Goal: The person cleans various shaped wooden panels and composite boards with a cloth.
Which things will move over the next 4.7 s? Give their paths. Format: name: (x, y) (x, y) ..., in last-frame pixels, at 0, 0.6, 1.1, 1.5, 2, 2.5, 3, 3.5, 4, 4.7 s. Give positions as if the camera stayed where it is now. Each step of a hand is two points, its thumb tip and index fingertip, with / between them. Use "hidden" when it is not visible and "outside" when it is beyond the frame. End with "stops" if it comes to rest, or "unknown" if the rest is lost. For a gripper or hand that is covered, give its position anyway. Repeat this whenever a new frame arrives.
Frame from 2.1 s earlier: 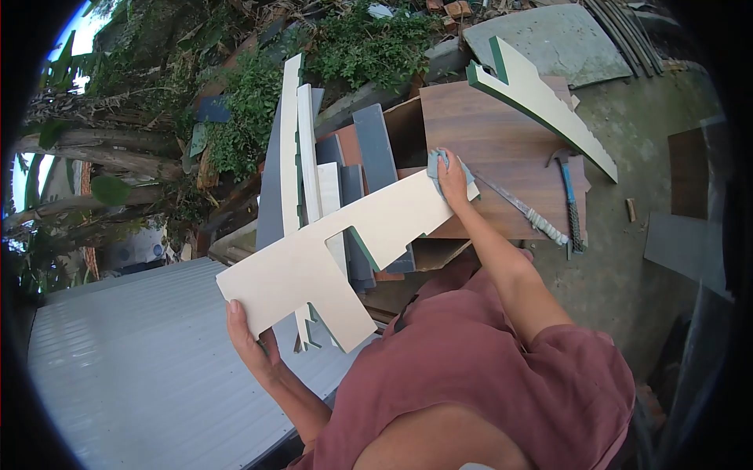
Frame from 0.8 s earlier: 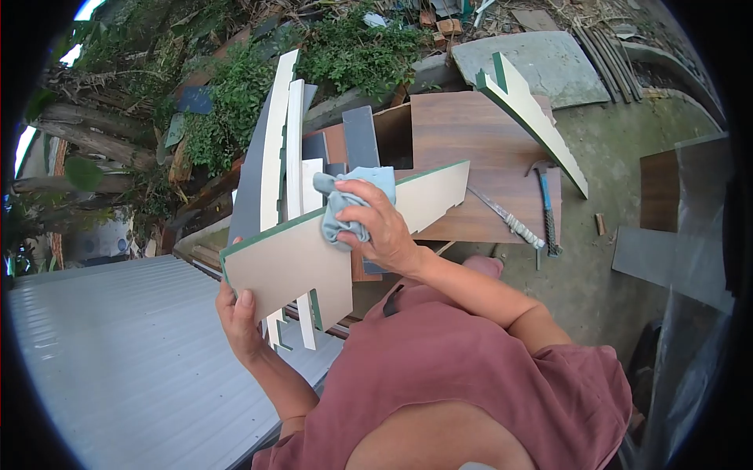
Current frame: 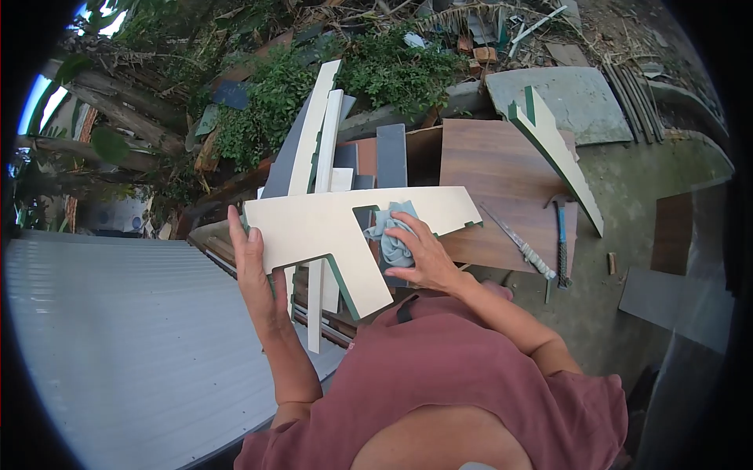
light blue cloth: (393, 233) (442, 222) (459, 208) (447, 178) (308, 176) (353, 119) (402, 202) (452, 200) (445, 238) (419, 221)
short cream cutout panel with green edges: (347, 229) (373, 216) (423, 233) (363, 186) (366, 208) (341, 220) (351, 215) (359, 209) (344, 230) (385, 187)
left hand: (251, 231)/(238, 209) (353, 300)/(322, 169) (380, 278)/(414, 214) (335, 143)/(327, 137) (248, 145)/(283, 152) (251, 178)/(267, 168) (249, 170)/(267, 162) (262, 180)/(268, 170) (261, 207)/(266, 183) (314, 174)/(369, 127)
right hand: (394, 262)/(393, 228) (437, 247)/(442, 220) (460, 238)/(467, 208) (439, 185)/(453, 157) (277, 245)/(269, 189) (318, 155)/(328, 115) (384, 244)/(386, 214) (436, 201)/(440, 187) (447, 213)/(452, 213) (391, 261)/(411, 177)

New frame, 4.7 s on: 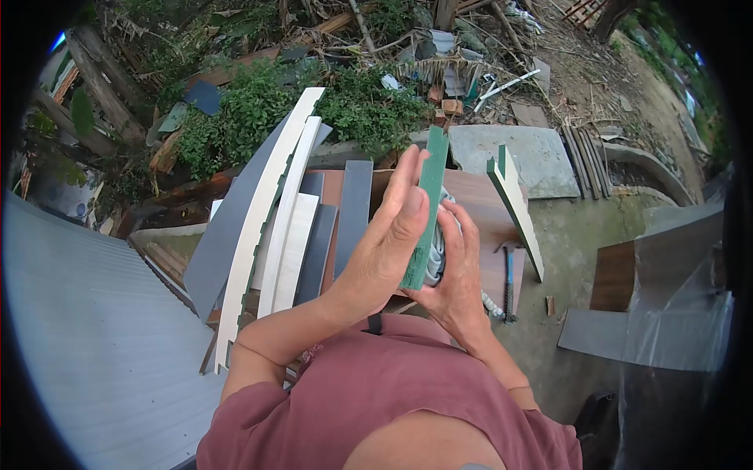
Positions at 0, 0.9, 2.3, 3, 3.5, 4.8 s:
light blue cloth: (437, 244) (541, 270) (595, 295) (539, 305) (542, 318) hidden
short cream cutout panel with green edges: (424, 211) (530, 207) (594, 268) (546, 274) (539, 280) (530, 283)
left hand: (410, 186)/(413, 160) (515, 239)/(516, 223) (407, 362)/(400, 364) (425, 347)/(409, 348) (426, 340)/(414, 340) (258, 364)/(278, 366)
right hand: (402, 279)/(440, 207) (560, 222)/(558, 219) (604, 273)/(606, 274) (541, 295)/(554, 281) (526, 304)/(539, 286) (497, 325)/(503, 324)

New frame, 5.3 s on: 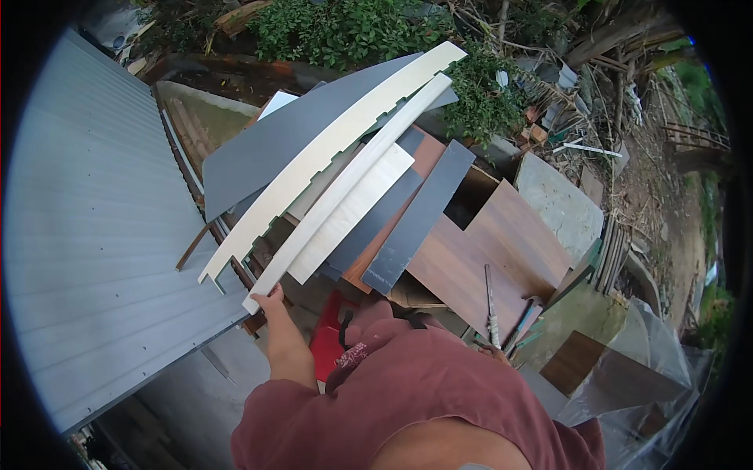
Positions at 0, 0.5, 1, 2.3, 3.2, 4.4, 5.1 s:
light blue cloth: hidden hidden (472, 376) hidden (531, 296) (558, 362) hidden
long narrow whitewashed plank: (344, 182) (374, 202) (397, 157) (409, 123) (374, 88) (288, 135) (380, 261)
left hand: (246, 295)/(259, 283) (187, 306)/(187, 280) (83, 435)/(34, 290) unknown
right hand: (481, 349)/(484, 349) (486, 349)/(488, 346) (478, 366)/(479, 363) unknown

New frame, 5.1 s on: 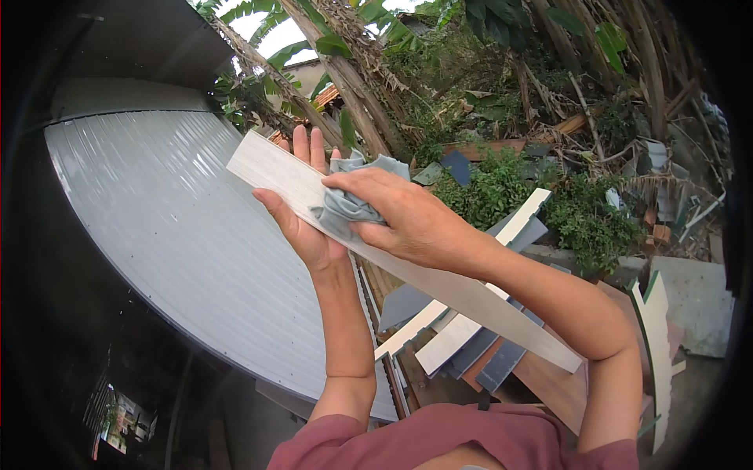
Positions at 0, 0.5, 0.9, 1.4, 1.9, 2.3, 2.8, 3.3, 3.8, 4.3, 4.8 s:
light blue cloth: (356, 192) (554, 334) (575, 367) (464, 105) (435, 124) (546, 297) (563, 366) (568, 362) (319, 161) (411, 243) (520, 325)
long narrow whitewashed plank: (418, 273) (414, 244) (440, 246) (478, 198) (483, 216) (430, 204) (389, 315) (366, 317) (447, 279) (383, 252) (369, 277)
left hand: (255, 192)/(284, 145) (291, 164)/(311, 144) (273, 167)/(317, 137) (326, 63)/(358, 56) (340, 68)/(356, 59) (315, 117)/(311, 101) (238, 280)/(240, 243) (231, 302)/(242, 263) (279, 204)/(290, 177) (277, 211)/(289, 186) (277, 243)/(283, 223)
right hand: (365, 225)/(338, 180) (555, 342)/(558, 321) (574, 367)/(584, 358) (476, 124)/(470, 75) (434, 146)/(427, 106) (538, 312)/(543, 294) (566, 354)/(570, 349) (576, 344)/(582, 342) (292, 203)/(293, 169) (397, 294)/(383, 252) (511, 349)/(510, 322)

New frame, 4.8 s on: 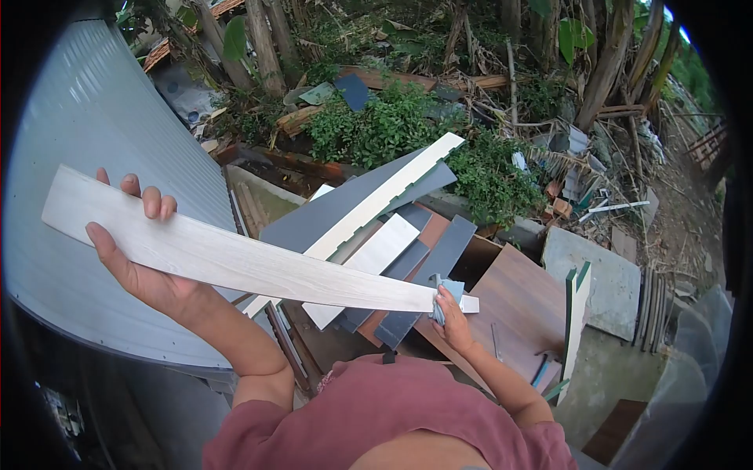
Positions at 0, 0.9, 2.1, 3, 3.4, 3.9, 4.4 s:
light blue cloth: (446, 297) (483, 313) (462, 367) outside outside (520, 442) (530, 423)
long narrow whitewashed plank: (265, 268) (253, 291) (449, 327) (590, 406) (589, 401) (562, 403) (544, 412)
left hand: (95, 227)/(111, 172) (108, 259)/(113, 225) (211, 156)/(224, 137) (596, 392)/(606, 377) (592, 396)/(598, 373) (554, 423)/(561, 385) (527, 405)/(529, 388)
right hand: (433, 322)/(437, 296) (467, 318)/(480, 302) (506, 358)/(489, 349) outside outside (533, 438)/(522, 438) (537, 418)/(561, 408)

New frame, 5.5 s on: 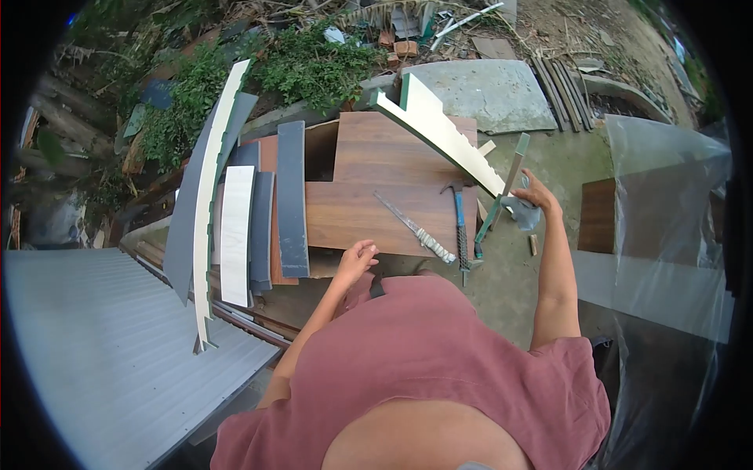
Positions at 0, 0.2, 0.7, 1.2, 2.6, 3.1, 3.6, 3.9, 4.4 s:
light blue cloth: (521, 211) (513, 247) (436, 249) (330, 251) (214, 209) (238, 277) (296, 330) (303, 413) hidden
long cream notched board with green edges: (207, 182) (207, 182) (207, 182) (207, 182) (165, 215) (173, 230) (240, 356) (200, 467) outside
left hand: (372, 247)/(370, 242) (337, 255)/(331, 250) (264, 321)/(270, 329) (204, 338)/(222, 336) (198, 345)/(206, 336) (183, 412)/(188, 400) outside/(170, 464) outside outside
right hand: (513, 196)/(524, 170) (506, 226)/(507, 220) (457, 278)/(461, 280) (313, 238)/(323, 238) (204, 192)/(207, 199) (227, 252)/(229, 257) (280, 304)/(277, 310) (258, 403)/(266, 396) unknown

